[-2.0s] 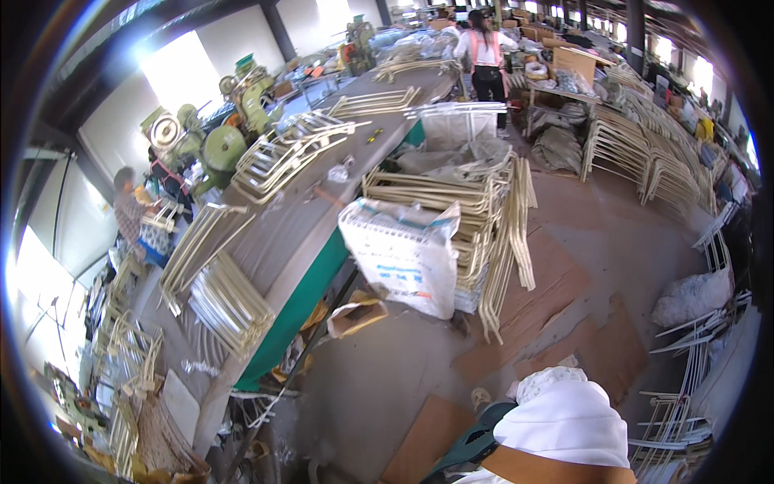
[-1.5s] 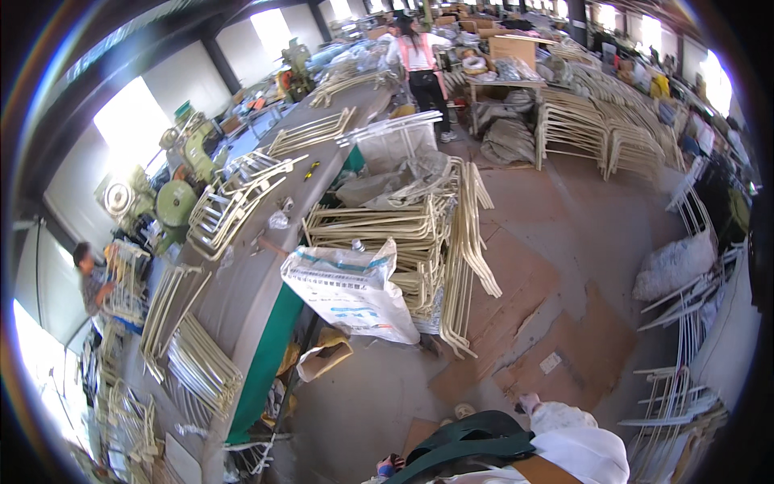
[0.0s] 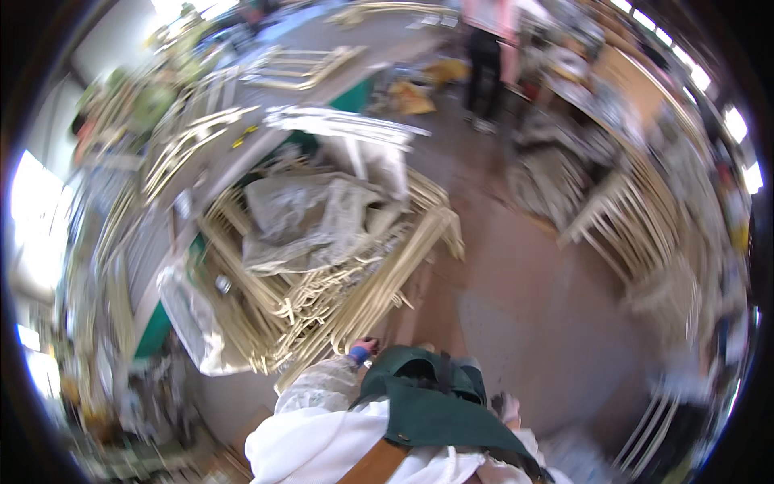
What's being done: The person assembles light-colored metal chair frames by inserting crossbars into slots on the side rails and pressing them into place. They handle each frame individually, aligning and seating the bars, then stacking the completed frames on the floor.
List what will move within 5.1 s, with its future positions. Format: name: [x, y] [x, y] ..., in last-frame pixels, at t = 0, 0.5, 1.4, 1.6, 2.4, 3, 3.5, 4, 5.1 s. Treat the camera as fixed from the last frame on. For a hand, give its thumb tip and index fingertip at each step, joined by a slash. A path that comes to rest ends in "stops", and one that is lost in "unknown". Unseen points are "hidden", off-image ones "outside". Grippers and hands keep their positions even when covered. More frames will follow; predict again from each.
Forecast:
bundle of plain cream U-shaped tubes: [385, 11] [385, 11] [385, 11] [385, 11] [385, 11] [385, 11] [385, 11] [385, 11] [431, 17]
left hand: [375, 337]/[378, 341] [430, 335]/[432, 339] [460, 160]/[464, 165] [445, 144]/[448, 148] [412, 51]/[413, 51] [433, 22]/[432, 21] [440, 21]/[436, 21] [433, 19]/[427, 19] [445, 31]/[434, 31]
right hand: [501, 394]/[495, 394] [567, 269]/[563, 274] [557, 165]/[556, 170] [530, 133]/[530, 137] [475, 41]/[476, 43] [454, 7]/[458, 7] [442, 5]/[448, 4] [428, 7]/[434, 5] [478, 35]/[471, 40]

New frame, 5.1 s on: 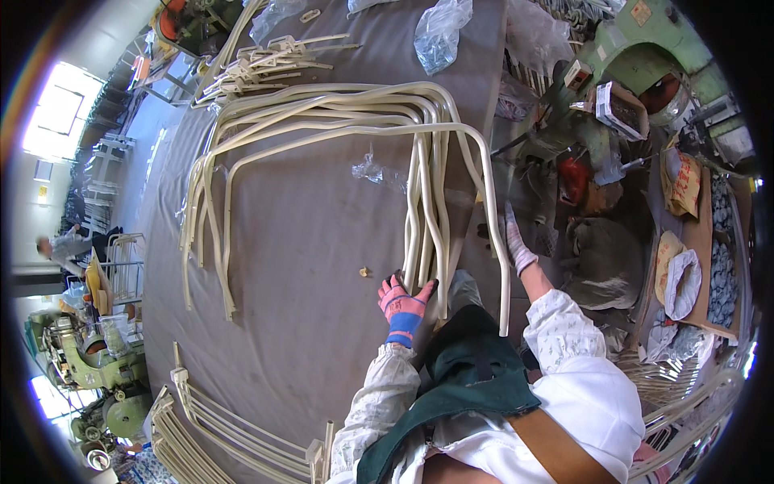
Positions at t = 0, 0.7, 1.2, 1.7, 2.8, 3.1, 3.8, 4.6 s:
bundle of plain cream U-shaped tubes: [336, 115] [312, 118] [294, 123] [258, 145] stops
bundle of cream frames with plastic brackets: [256, 48] [256, 48] [256, 48] [256, 48] [234, 52] [230, 59] [224, 49] [235, 48]
left hand: [431, 285]/[395, 275] [457, 299]/[406, 277] [433, 270]/[383, 261] [312, 118]/[279, 127] [203, 97]/[207, 110] [206, 97]/[210, 98] [203, 88]/[205, 85] [266, 66]/[255, 78]
right hand: [501, 206]/[480, 214] [425, 230]/[440, 225] [427, 238]/[439, 238] [290, 40]/[290, 46] [232, 69]/[232, 74] [221, 69]/[222, 76] [222, 50]/[225, 56] [278, 32]/[271, 46]

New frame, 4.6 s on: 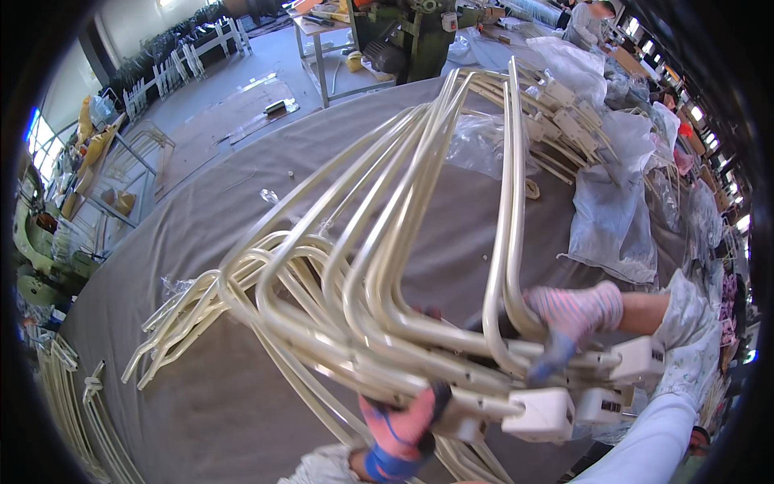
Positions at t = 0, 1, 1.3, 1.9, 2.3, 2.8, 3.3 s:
bundle of cream frames with plastic brackets: [417, 230] [413, 254] [411, 239] [407, 263] [401, 271] [424, 276] [464, 307]
left hand: [431, 388]/[392, 347] [339, 185]/[340, 213] [361, 207]/[354, 229] [383, 224]/[364, 249] [357, 259]/[347, 253] [336, 281]/[357, 273] [459, 350]/[465, 334]
right hand: [520, 380]/[475, 342] [491, 201]/[463, 221] [475, 172]/[444, 188] [472, 190]/[430, 196] [429, 197]/[395, 211] [428, 182]/[389, 204] [536, 215]/[505, 230]

